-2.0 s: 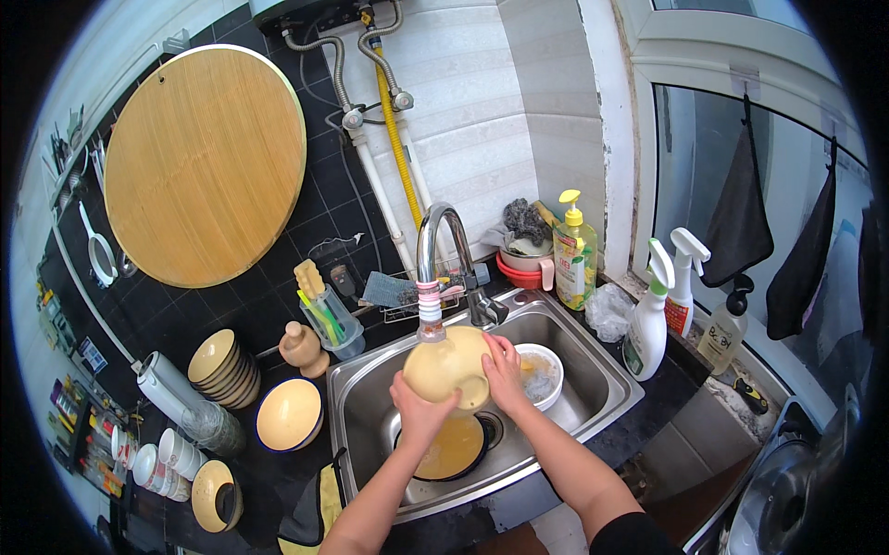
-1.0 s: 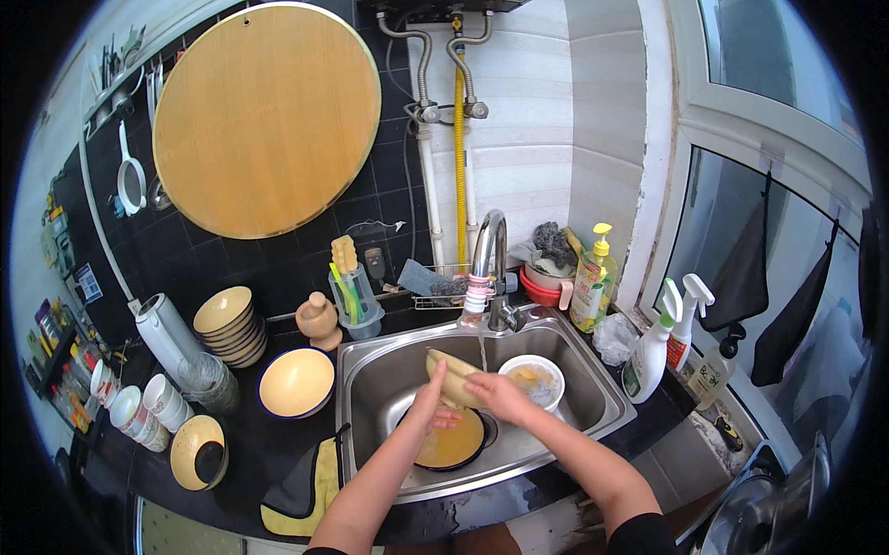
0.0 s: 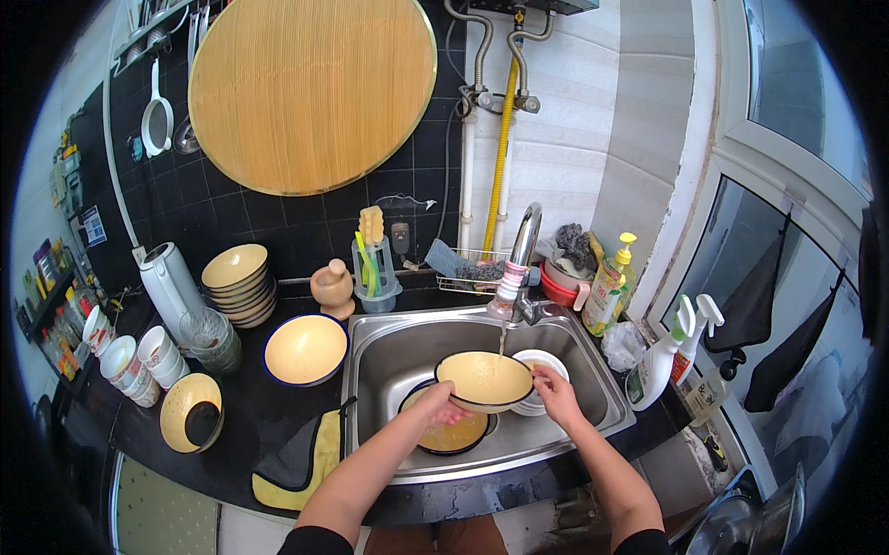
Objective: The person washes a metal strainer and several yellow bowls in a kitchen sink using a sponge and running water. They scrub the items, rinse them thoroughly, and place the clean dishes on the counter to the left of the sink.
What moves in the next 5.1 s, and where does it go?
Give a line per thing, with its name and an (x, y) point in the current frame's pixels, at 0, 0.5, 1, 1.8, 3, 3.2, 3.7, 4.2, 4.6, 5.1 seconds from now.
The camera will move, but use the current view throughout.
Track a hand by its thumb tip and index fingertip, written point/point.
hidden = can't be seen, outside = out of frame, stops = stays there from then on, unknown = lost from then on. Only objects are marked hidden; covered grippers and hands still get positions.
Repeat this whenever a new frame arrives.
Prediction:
yellow bowl with dark rim: (483, 380) (432, 354) (411, 349) (385, 341) (306, 345) stops
yellow bowl with dark rim: (449, 426) (449, 426) (448, 412) (448, 403) (499, 367) (496, 378) (498, 376) (478, 378) (491, 373) (473, 374)
left hand: (455, 390)/(466, 402) (405, 369)/(395, 339) (380, 378)/(372, 341) (352, 372)/(341, 334) (276, 356)/(263, 365) (265, 348)/(253, 355) (404, 386)/(399, 385) (466, 401)/(464, 389) (469, 410)/(478, 398) (465, 408)/(462, 390)
right hand: (535, 382)/(533, 369) (477, 419)/(496, 411) (487, 419)/(492, 422) (479, 388)/(483, 381) (530, 388)/(527, 384) (532, 391)/(531, 386) (537, 385)/(537, 384) (506, 396)/(513, 378) (468, 408)/(462, 384) (478, 417)/(473, 398)

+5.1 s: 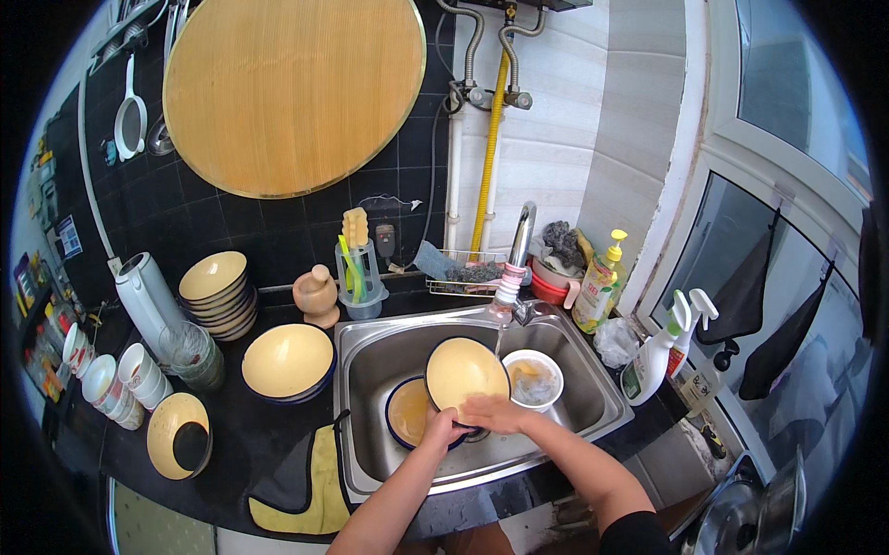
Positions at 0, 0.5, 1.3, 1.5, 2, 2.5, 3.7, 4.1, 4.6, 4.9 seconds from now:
yellow bowl with dark rim: (467, 379) (460, 375) (473, 370) (484, 367) (477, 370) (485, 370) (469, 360) (473, 362) (479, 373) (480, 384)
left hand: (460, 414)/(454, 395) (451, 411)/(436, 387) (499, 425)/(481, 397) (472, 425)/(474, 390) (455, 408)/(460, 385) (475, 390)/(468, 381) (441, 375)/(447, 368) stops
right hand: (473, 422)/(465, 403) (468, 416)/(476, 389) (513, 378)/(513, 366) (520, 375)/(520, 363) (518, 380)/(516, 372) (507, 369)/(519, 350) (513, 347)/(493, 356) (519, 358)/(507, 354) (525, 359)/(520, 351) (523, 357)/(515, 354)

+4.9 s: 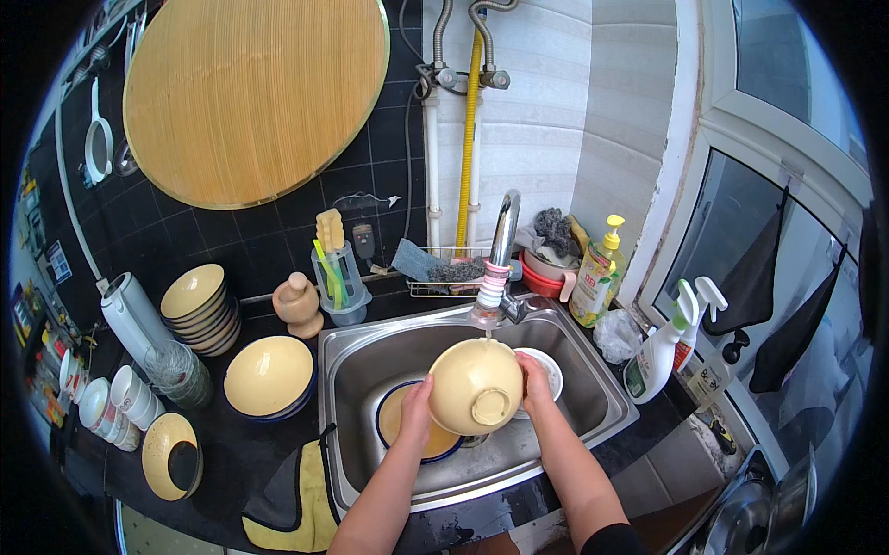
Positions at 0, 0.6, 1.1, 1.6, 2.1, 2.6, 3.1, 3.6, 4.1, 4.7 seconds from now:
yellow bowl with dark rim: (475, 387) (469, 379) (471, 380) (458, 365) (474, 392) (469, 383) (468, 376) (452, 362) (477, 363) (468, 362)
left hand: (429, 377)/(439, 376) (427, 379)/(439, 373) (423, 379)/(437, 373) (417, 381)/(434, 371) (420, 377)/(433, 377) (425, 377)/(435, 378) (415, 377)/(427, 373) (403, 386)/(418, 375) (432, 383)/(443, 378) (424, 382)/(436, 378)
right hand: (520, 356)/(512, 353) (474, 342)/(482, 324) (481, 331)/(485, 325) (502, 359)/(493, 357) (518, 357)/(511, 355) (486, 342)/(492, 331) (491, 334)/(490, 332) (506, 359)/(493, 355) (526, 366)/(513, 349) (517, 366)/(505, 346)

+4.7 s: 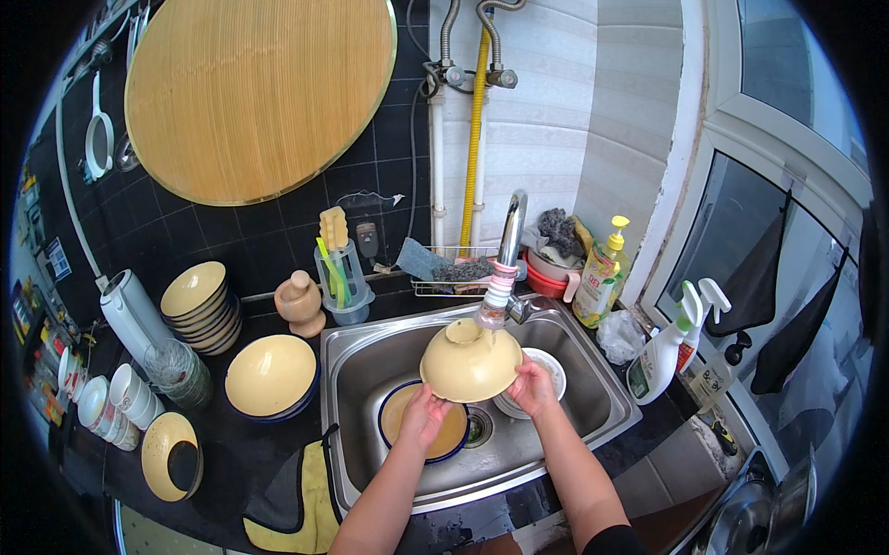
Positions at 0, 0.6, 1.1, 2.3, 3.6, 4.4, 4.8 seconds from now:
yellow bowl with dark rim: (471, 362) (483, 361) (496, 362) (469, 356) (445, 368) (469, 375) (465, 367)
left hand: (427, 382)/(439, 378) (444, 385)/(455, 382) (453, 388)/(463, 382) (445, 399)/(454, 396) (431, 378)/(439, 379) (454, 411)/(444, 384) (452, 408)/(447, 384)
right hand: (521, 367)/(508, 347) (530, 374)/(519, 352) (535, 366)/(521, 360) (518, 359)/(510, 343) (472, 405)/(455, 395) (478, 397)/(490, 365) (477, 396)/(506, 352)

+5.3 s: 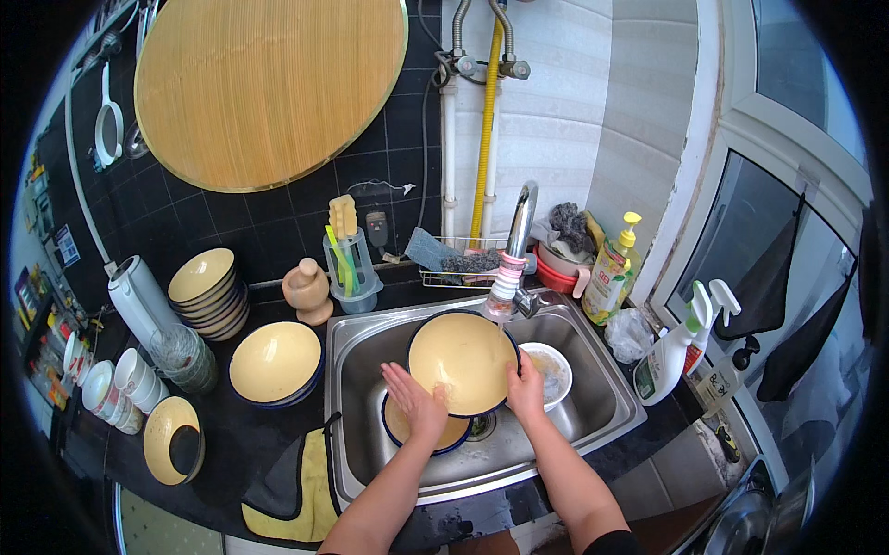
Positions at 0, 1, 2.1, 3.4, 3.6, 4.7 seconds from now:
yellow bowl with dark rim: (464, 364) (468, 377) (487, 364) (444, 365) (432, 358) (384, 358)
left hand: (439, 384)/(407, 364) (433, 395)/(429, 369) (453, 354)/(474, 328) (406, 356)/(421, 326) (394, 365)/(416, 331) (342, 370)/(352, 330)
right hand: (510, 363)/(511, 348) (511, 381)/(518, 373) (505, 373)/(503, 372) (481, 382)/(476, 375) (474, 407)/(475, 393) (470, 408)/(476, 406)

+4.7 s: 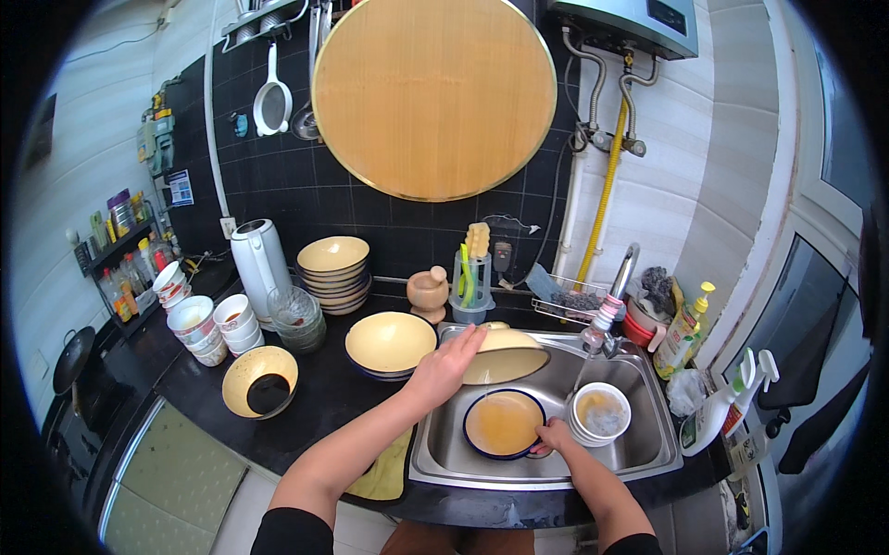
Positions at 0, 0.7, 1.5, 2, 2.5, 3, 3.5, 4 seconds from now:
yellow bowl with dark rim: (500, 355) (389, 330) (387, 340) stops
orange-yellow bowl with blue rim: (504, 423) (507, 428) (534, 411) (554, 389) (564, 386) (578, 381) (577, 376) (569, 374)
left hand: (459, 358)/(480, 328) (346, 326)/(344, 312) (347, 321)/(321, 316) (444, 335)/(441, 317) (533, 414)/(532, 395) (540, 380)/(541, 388) (532, 383)/(541, 384) (519, 380)/(530, 378)
right hand: (536, 428)/(541, 429) (535, 419)/(544, 416) (567, 409)/(570, 410) (585, 397)/(587, 399) (584, 400)/(580, 404) (589, 381)/(592, 372) (571, 379)/(573, 362) (597, 375)/(591, 368)

